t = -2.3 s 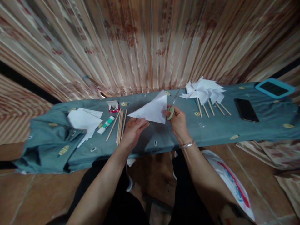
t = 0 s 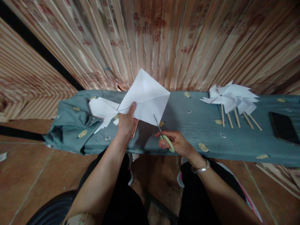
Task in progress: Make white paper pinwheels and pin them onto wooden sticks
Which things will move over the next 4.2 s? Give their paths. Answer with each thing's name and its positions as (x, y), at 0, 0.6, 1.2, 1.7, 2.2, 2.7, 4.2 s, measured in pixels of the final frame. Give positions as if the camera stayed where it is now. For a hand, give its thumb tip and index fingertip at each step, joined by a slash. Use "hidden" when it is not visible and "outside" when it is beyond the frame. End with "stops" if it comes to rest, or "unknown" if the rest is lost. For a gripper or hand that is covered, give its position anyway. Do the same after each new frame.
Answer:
creased white paper square: (145, 99) (144, 99) (149, 102) (148, 102) (151, 104) (155, 106) (156, 106)
left hand: (137, 102)/(135, 97) (136, 101)/(135, 97) (139, 105)/(138, 103) (140, 104)/(138, 103) (144, 106)/(141, 104) (147, 107)/(144, 107) (148, 106)/(146, 107)
right hand: (158, 143)/(154, 139) (157, 144)/(155, 138) (158, 141)/(155, 137) (157, 142)/(156, 136) (157, 142)/(161, 135) (159, 139)/(156, 131) (158, 138)/(159, 136)

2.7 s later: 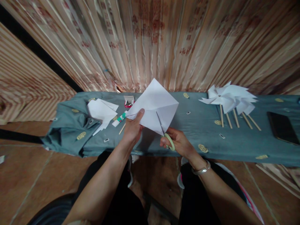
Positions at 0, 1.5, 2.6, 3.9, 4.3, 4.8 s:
creased white paper square: (154, 108) (154, 108) (152, 105) (169, 127) (173, 114) (162, 113)
green-handled scissors: (165, 134) (164, 133) (163, 133) (194, 120) (198, 113) (186, 115)
left hand: (145, 108)/(143, 108) (147, 108)/(144, 109) (144, 107)/(142, 106) (159, 118)/(161, 119) (174, 132)/(170, 123) (154, 113)/(153, 109)
right hand: (157, 141)/(155, 132) (157, 140)/(158, 138) (156, 143)/(156, 139) (182, 127)/(185, 121) (183, 117)/(187, 114) (174, 118)/(177, 121)

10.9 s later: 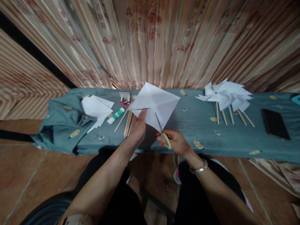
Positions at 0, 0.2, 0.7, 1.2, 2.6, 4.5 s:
creased white paper square: (154, 106) (154, 106) (156, 108) (156, 108) (157, 109) (166, 129)
green-handled scissors: (162, 133) (162, 133) (163, 132) (163, 132) (164, 132) (187, 119)
right hand: (154, 139)/(157, 140) (154, 139)/(158, 140) (155, 138)/(159, 140) (155, 139)/(159, 141) (155, 137)/(158, 139) (177, 125)/(179, 123)

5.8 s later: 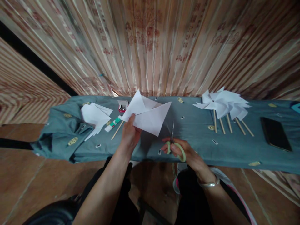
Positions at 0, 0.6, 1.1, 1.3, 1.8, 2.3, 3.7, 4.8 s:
creased white paper square: (146, 112) (147, 113) (148, 114) (148, 114) (148, 113) (148, 113) (149, 115) (152, 117)
green-handled scissors: (172, 141) (162, 146) (162, 146) (162, 146) (162, 146) (162, 146) (164, 145) (165, 144)
left hand: (135, 113)/(137, 110) (138, 112)/(138, 110) (138, 114)/(139, 110) (138, 115)/(139, 110) (137, 115)/(139, 110) (136, 115)/(138, 111) (138, 117)/(140, 113) (142, 117)/(142, 114)
right hand: (168, 145)/(162, 143) (158, 153)/(154, 151) (157, 153)/(154, 151) (157, 153)/(155, 152) (156, 155)/(154, 153) (157, 155)/(155, 153) (157, 153)/(156, 151) (156, 152)/(157, 150)

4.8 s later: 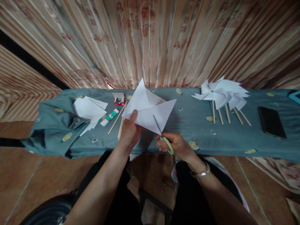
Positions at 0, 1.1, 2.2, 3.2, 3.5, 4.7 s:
creased white paper square: (148, 108) (153, 111) (153, 111) (152, 112) (148, 110) (163, 126)
green-handled scissors: (162, 136) (164, 137) (164, 136) (164, 135) (161, 136) (201, 125)
left hand: (138, 108)/(138, 106) (142, 111)/(142, 109) (143, 111)/(142, 109) (142, 112)/(142, 109) (137, 110)/(138, 107) (156, 128)/(154, 123)
right hand: (154, 144)/(155, 143) (156, 142)/(157, 143) (155, 141)/(156, 143) (155, 141)/(157, 144) (154, 146)/(156, 143) (199, 130)/(206, 127)

